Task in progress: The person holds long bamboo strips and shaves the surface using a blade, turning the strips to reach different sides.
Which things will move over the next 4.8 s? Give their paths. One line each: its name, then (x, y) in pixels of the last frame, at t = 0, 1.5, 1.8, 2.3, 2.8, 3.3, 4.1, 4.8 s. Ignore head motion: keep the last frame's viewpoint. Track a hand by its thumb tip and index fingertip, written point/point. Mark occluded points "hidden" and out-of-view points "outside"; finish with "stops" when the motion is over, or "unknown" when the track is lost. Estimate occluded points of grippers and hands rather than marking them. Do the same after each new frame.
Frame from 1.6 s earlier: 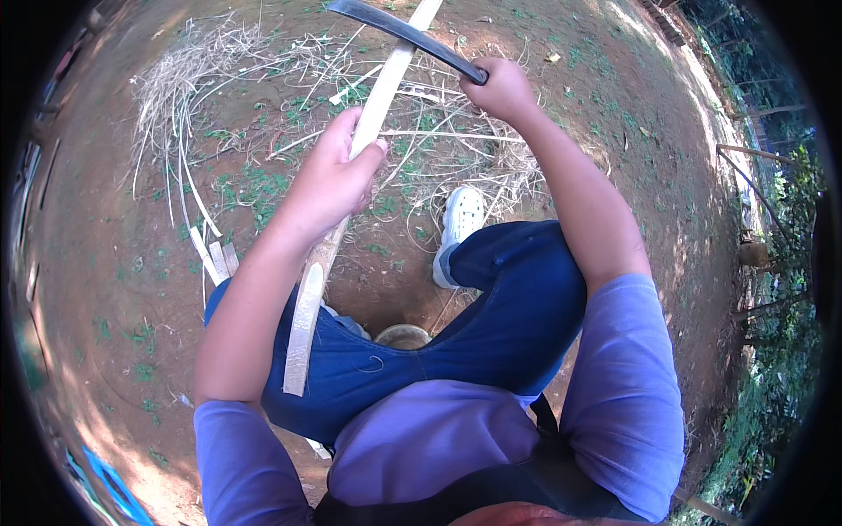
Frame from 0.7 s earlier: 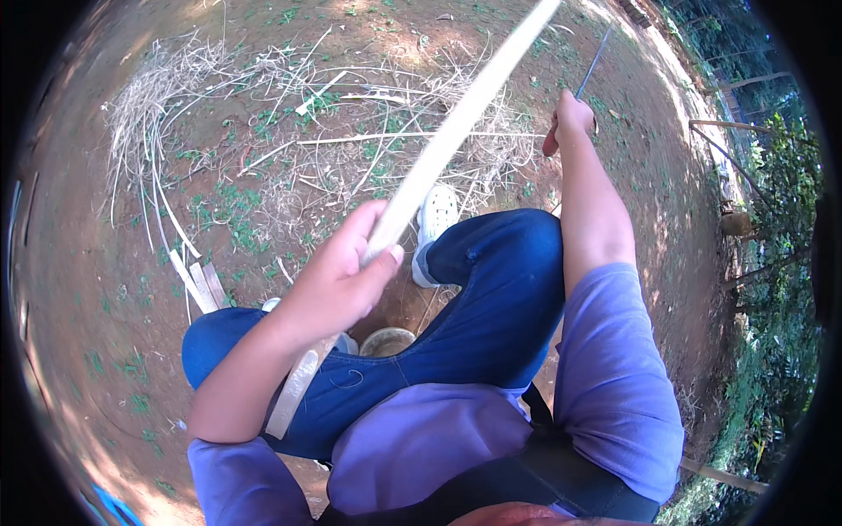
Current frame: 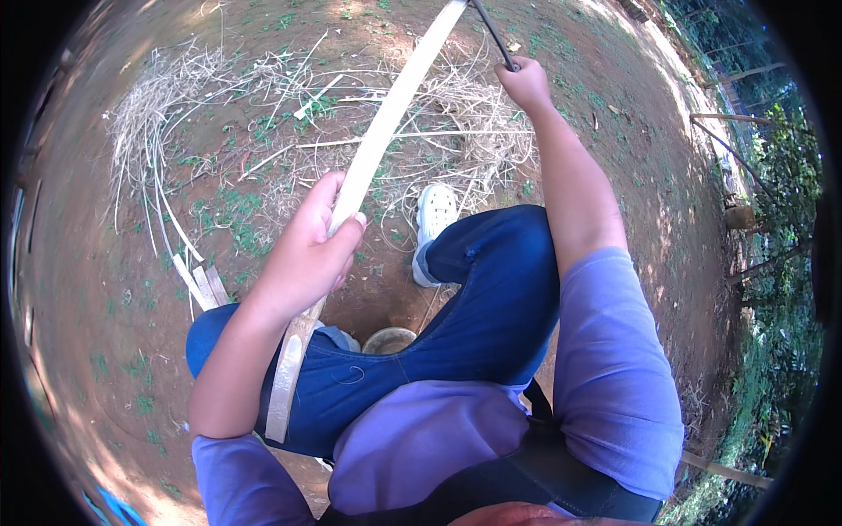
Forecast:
long bamboo strip: (362, 171) (347, 169) (380, 176) (258, 96) (248, 76) (259, 42) (261, 40) (259, 28)
machete with red wooden handle: (496, 37) (460, 35) (532, 63) (497, 58) (451, 59) (434, 57) (313, 95) (342, 49)
left hand: (367, 225)/(371, 197) (346, 173)/(380, 175) (373, 178)/(413, 170) (273, 108)/(288, 91) (295, 167)/(304, 148) (289, 160)/(248, 129) unknown
right hand: (502, 65)/(506, 70) (460, 67)/(467, 70) (514, 80)/(518, 91) (494, 76)/(494, 78) (459, 78)/(459, 72) (444, 81)/(440, 72) (336, 139)/(322, 121) (370, 151)/(342, 10)

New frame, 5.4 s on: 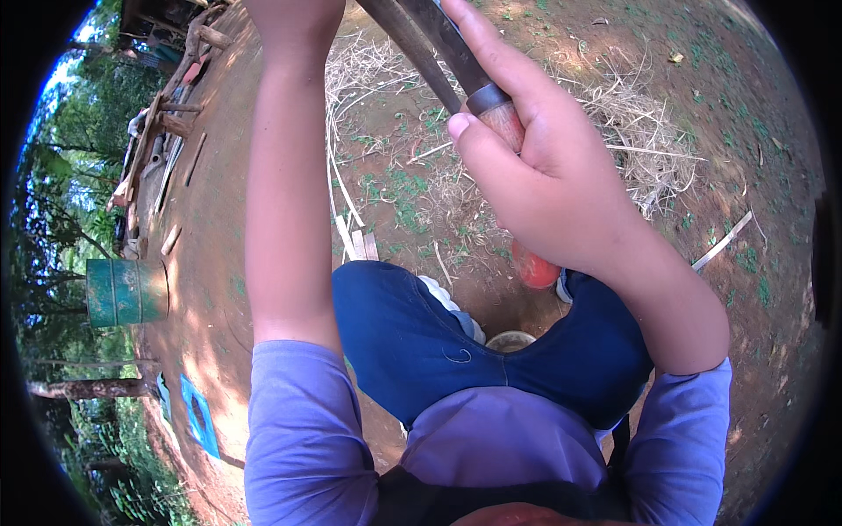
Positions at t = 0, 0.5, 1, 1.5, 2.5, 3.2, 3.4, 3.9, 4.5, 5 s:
long bamboo strip: (410, 46) (394, 26) (391, 30) (391, 39) (339, 61) (338, 95) (338, 103) (346, 89) (329, 126) (310, 132)
machete with red wooden handle: (458, 55) (455, 35) (465, 39) (465, 46) (385, 81) (514, 172) (474, 115) (411, 121) (510, 155) (376, 145)
right hand: (476, 150)/(449, 42) (479, 136)/(448, 19) (490, 138)/(456, 12) (489, 151)/(454, 25) (435, 154)/(384, 52) (538, 200)/(511, 160) (500, 168)/(477, 107) (448, 180)/(410, 104) (532, 185)/(509, 146) (432, 208)/(400, 150)

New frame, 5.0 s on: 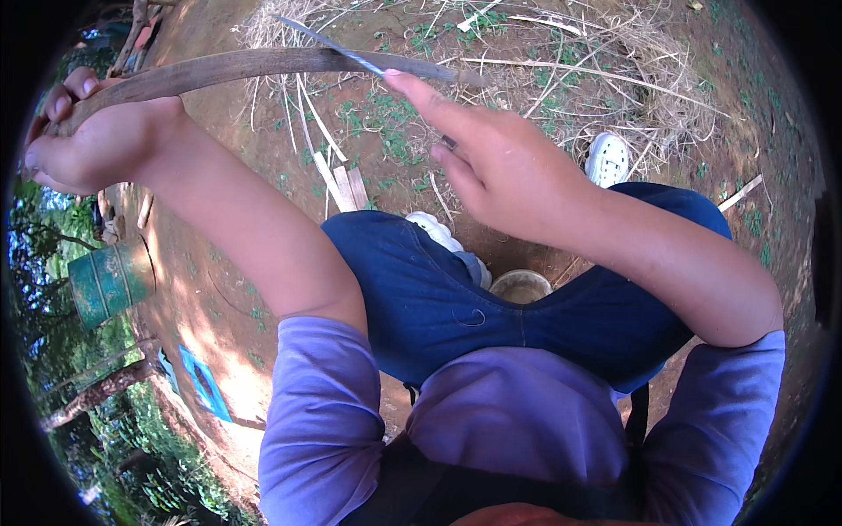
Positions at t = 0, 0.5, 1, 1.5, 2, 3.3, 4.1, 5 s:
long bamboo strip: (270, 62) (268, 63) (246, 59) (275, 80) (280, 64) (298, 65) (238, 84) (219, 47)
machete with red wooden handle: (368, 67) (465, 62) (308, 61) (445, 88) (439, 80) (557, 128) (425, 66) (442, 93)
right hand: (453, 151)/(406, 72) (503, 117)/(477, 60) (414, 172)/(341, 73) (500, 136)/(468, 86) (471, 137)/(447, 70) (573, 146)/(555, 121) (466, 128)/(429, 49) (495, 181)/(420, 49)

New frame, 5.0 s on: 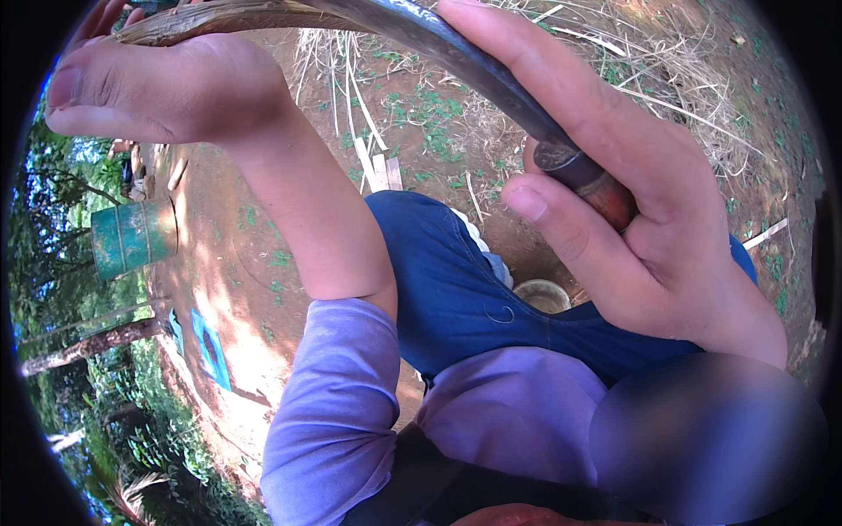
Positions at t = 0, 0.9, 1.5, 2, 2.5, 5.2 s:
long bamboo strip: (296, 13) hidden hidden (337, 65) (340, 39) (376, 43)
machete with red wooden handle: (493, 82) (467, 80) (615, 146) (547, 58) (504, 65) (482, 80)
right hand: (531, 168)/(478, 40) (495, 125)/(466, 43) (626, 163)/(619, 150) (547, 77)/(534, 47) (524, 111)/(502, 63) (491, 124)/(495, 105)

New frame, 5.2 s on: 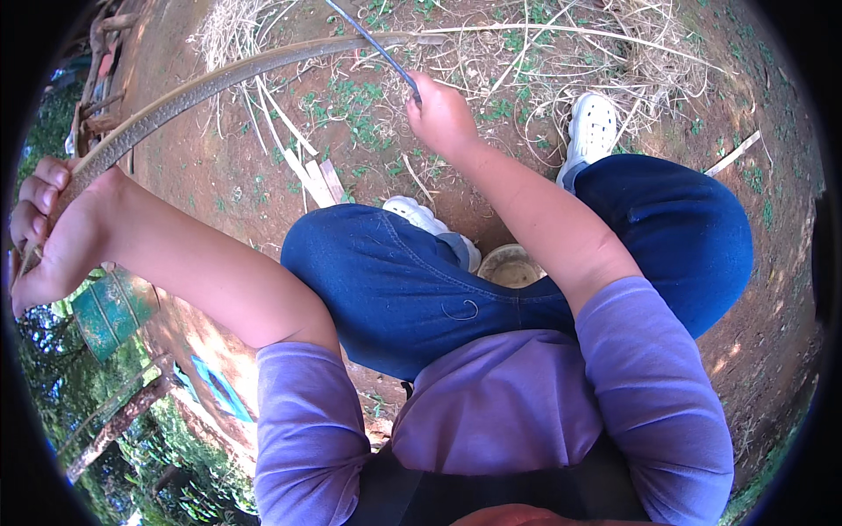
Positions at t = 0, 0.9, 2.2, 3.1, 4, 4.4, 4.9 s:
long bamboo strip: (243, 70) (170, 120) (163, 136) (214, 78) (197, 88) (204, 88) (224, 84)
machete with red wooden handle: (388, 58) (487, 100) (416, 63) (353, 44) (337, 52) (414, 62) (476, 92)
right hand: (409, 102)/(409, 80) (501, 137)/(497, 153) (429, 111)/(439, 120) (383, 113)/(395, 117) (376, 119)/(389, 120) (427, 119)/(437, 126) (491, 133)/(493, 149)

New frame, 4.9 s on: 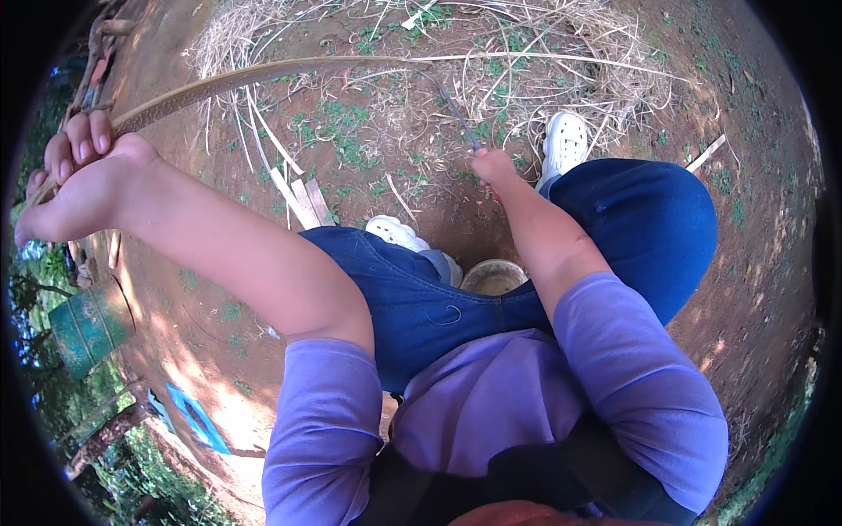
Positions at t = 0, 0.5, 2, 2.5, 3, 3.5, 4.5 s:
long bamboo strip: (243, 76) (256, 67) (243, 60) (250, 59) (249, 64) (246, 66) (241, 76)
machete with red wooden handle: (458, 116) (301, 69) (391, 18) (463, 57) (322, 64) (337, 75) (393, 85)
right hand: (471, 154)/(473, 170) (339, 134)/(356, 132) (356, 53)/(367, 51) (441, 96)/(448, 100) (335, 125)/(360, 131) (361, 150)/(374, 153) (408, 139)/(414, 148)

